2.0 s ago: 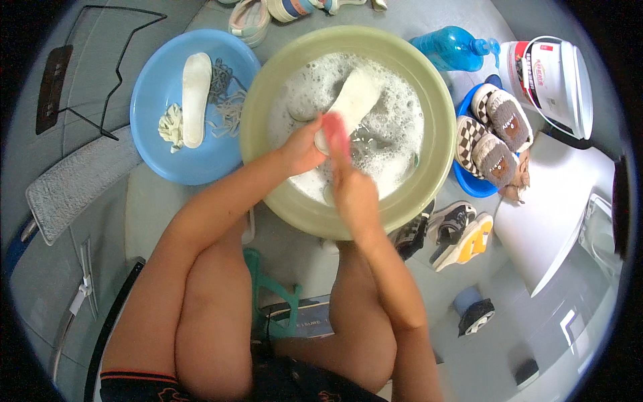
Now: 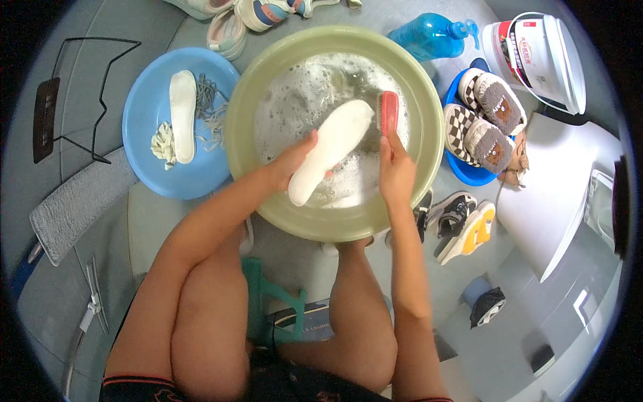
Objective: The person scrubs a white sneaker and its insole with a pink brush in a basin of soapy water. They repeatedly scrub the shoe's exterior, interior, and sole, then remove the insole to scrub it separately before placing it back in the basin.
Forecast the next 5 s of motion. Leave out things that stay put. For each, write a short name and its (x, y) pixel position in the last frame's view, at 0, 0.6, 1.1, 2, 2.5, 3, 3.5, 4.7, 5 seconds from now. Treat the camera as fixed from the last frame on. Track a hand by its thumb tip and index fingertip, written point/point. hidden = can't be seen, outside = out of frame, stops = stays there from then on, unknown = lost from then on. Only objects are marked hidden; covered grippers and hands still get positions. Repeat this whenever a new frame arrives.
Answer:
pink scrub brush: (388, 113) (374, 127) (402, 136) (389, 143) (383, 142) (403, 146) (373, 148) (343, 116) (414, 110)
white insole: (331, 148) (323, 143) (316, 138) (188, 106) (200, 112) stops
olive insole with green underside: hidden hidden hidden hidden hidden (356, 123) (332, 126) (327, 145) (336, 138)
left hand: (313, 127)/(335, 140) (310, 126)/(331, 138) (291, 118)/(324, 133) (177, 101)/(162, 91) (319, 131)/(327, 133) (344, 123)/(349, 110) (322, 84)/(351, 107) (317, 101)/(348, 116) (324, 100)/(351, 116)
right hand: (373, 145)/(377, 130) (373, 151)/(379, 131) (396, 164)/(402, 148) (382, 173)/(389, 156) (378, 172)/(388, 152) (389, 173)/(405, 157) (373, 168)/(385, 144) (346, 159)/(347, 132) (404, 142)/(416, 122)

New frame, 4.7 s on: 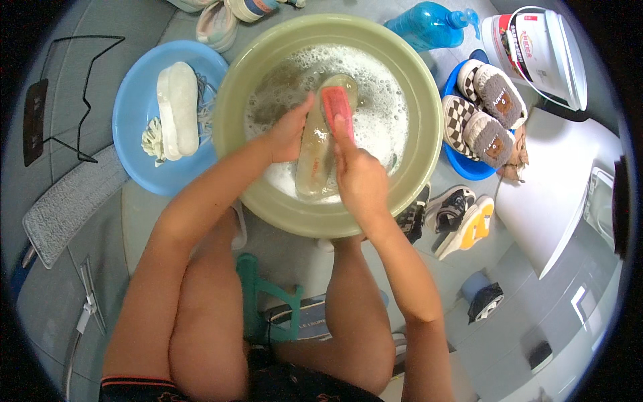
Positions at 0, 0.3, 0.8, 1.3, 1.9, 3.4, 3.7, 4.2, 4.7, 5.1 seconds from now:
pink scrub brush: (337, 108) (411, 101) (449, 108) (458, 53) (460, 80) (392, 87) (383, 36) (355, 136) (497, 99) (419, 117)
olive insole with green underside: (320, 138) (330, 131) (345, 135) (345, 135) (345, 135) (347, 69) (328, 46) (353, 89) (380, 195) (352, 197)
left hand: (310, 93)/(343, 108) (316, 91)/(345, 107) (382, 61)/(397, 36) (471, 18)/(457, 18) (427, 23)/(420, 6) outside outside outside/(423, 45) (389, 33)/(458, 105) (370, 21)/(458, 97)
right hand: (340, 151)/(341, 124) (401, 134)/(413, 113) (447, 132)/(432, 123) (450, 66)/(442, 58) (449, 99)/(442, 89) (364, 192)/(418, 112) (322, 207)/(382, 93) (357, 232)/(386, 158) (438, 191)/(498, 128) (376, 229)/(417, 159)

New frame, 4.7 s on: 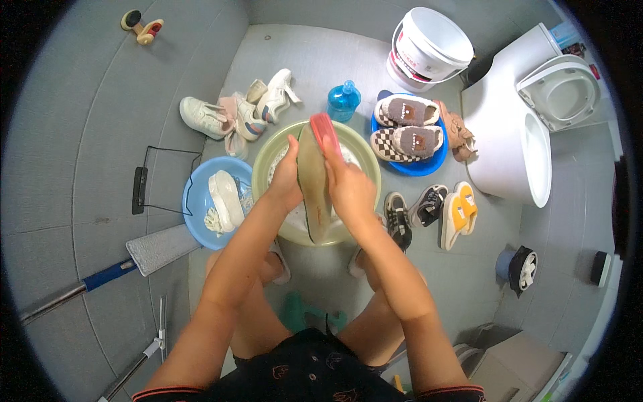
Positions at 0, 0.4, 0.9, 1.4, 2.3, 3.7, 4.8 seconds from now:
pink scrub brush: (323, 131) (305, 151) (316, 128) (304, 157) (317, 134) (349, 130) (306, 155)
olive insole with green underside: (313, 181) (304, 185) (310, 180) (295, 172) (309, 185) (321, 149) (296, 138)
left hand: (288, 136)/(325, 140) (284, 135)/(320, 138) (289, 139)/(322, 140) (275, 135)/(309, 135) (287, 140)/(316, 142) (300, 131)/(337, 130) (274, 133)/(314, 129)
right hand: (330, 169)/(326, 138) (316, 192)/(310, 161) (324, 167)/(320, 137) (313, 198)/(307, 166) (319, 172)/(318, 145) (340, 164)/(358, 133) (314, 191)/(313, 163)

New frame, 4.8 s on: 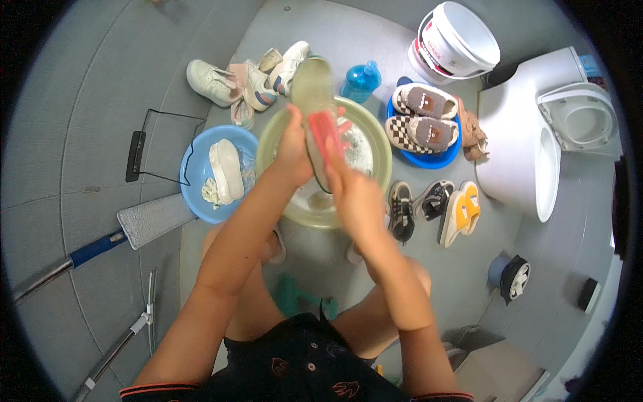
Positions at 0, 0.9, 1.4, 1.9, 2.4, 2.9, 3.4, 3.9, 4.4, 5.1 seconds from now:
pink scrub brush: (325, 132) (346, 116) (332, 133) (359, 99) (331, 135) (356, 99) (382, 108) (341, 132) (373, 113) (358, 123)
olive insole with green underside: (314, 113) (330, 132) (325, 111) (345, 141) (329, 113) (344, 147) (355, 154) (338, 149) (345, 158) (318, 116)
left hand: (291, 104)/(334, 105) (302, 108)/(344, 110) (304, 109)/(342, 111) (322, 114)/(358, 119) (308, 110)/(344, 115) (323, 120)/(357, 127) (339, 125)/(368, 136) (330, 108)/(352, 114) (343, 127)/(355, 125) (287, 98)/(329, 93)
right hand: (330, 172)/(331, 141) (347, 151)/(349, 124) (337, 172)/(334, 142) (354, 138)/(359, 108) (333, 169)/(335, 137) (357, 136)/(359, 109) (383, 135)/(384, 112) (352, 169)/(350, 140) (377, 148)/(380, 122) (341, 161)/(366, 122)

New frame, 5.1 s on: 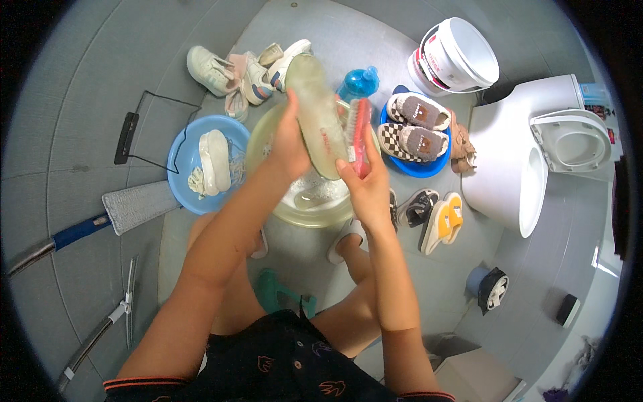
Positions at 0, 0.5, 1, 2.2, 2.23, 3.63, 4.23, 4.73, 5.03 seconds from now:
pink scrub brush: (358, 127) (332, 121) (337, 127) (334, 121) (341, 116) (363, 127) (330, 131) (341, 121) (342, 122)
olive insole with green underside: (318, 116) (322, 95) (314, 95) (319, 96) (322, 108) (335, 119) (333, 135) (330, 160) (332, 161)
left hand: (291, 94)/(333, 94) (301, 106)/(346, 110) (288, 98)/(329, 96) (301, 108)/(334, 110) (302, 108)/(337, 111) (310, 102)/(346, 105) (308, 105)/(346, 107) (311, 116)/(348, 124) (315, 115)/(348, 124)
right hand: (337, 162)/(365, 126) (331, 157)/(337, 128) (332, 164)/(340, 133) (334, 155)/(342, 125) (335, 155)/(343, 125) (337, 165)/(363, 129) (331, 170)/(335, 137) (335, 160)/(340, 130) (334, 164)/(340, 133)

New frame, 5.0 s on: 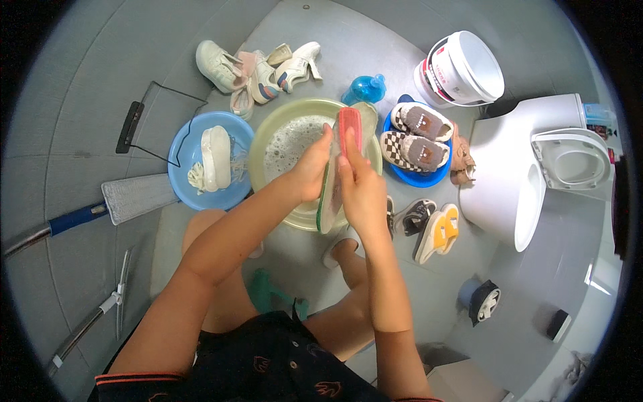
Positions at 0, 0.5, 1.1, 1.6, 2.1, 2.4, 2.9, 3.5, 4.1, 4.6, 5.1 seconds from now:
pink scrub brush: (349, 129) (330, 150) (366, 124) (323, 159) (335, 157) (362, 138) (362, 137) (402, 138) (366, 151) (343, 147) (348, 134)
olive insole with green underside: (336, 167) (333, 137) (339, 167) (328, 131) (327, 131) (336, 160) (335, 159) (342, 161) (331, 172) (327, 179) (326, 189)
left hand: (322, 120)/(354, 131) (319, 115)/(352, 129) (328, 120)/(364, 132) (313, 95)/(350, 100) (319, 108)/(352, 115) (331, 123)/(358, 131) (324, 122)/(351, 130) (334, 126)/(356, 136) (322, 94)/(356, 90) (326, 113)/(351, 110) (324, 122)/(350, 128)
right hand: (338, 170)/(346, 140) (327, 181)/(337, 148) (355, 156)/(369, 127) (322, 201)/(328, 165) (336, 190)/(346, 155) (352, 172)/(362, 141) (353, 169)/(362, 142) (374, 162)/(403, 137) (346, 184)/(372, 146) (340, 183)/(352, 148) (338, 173)/(350, 141)

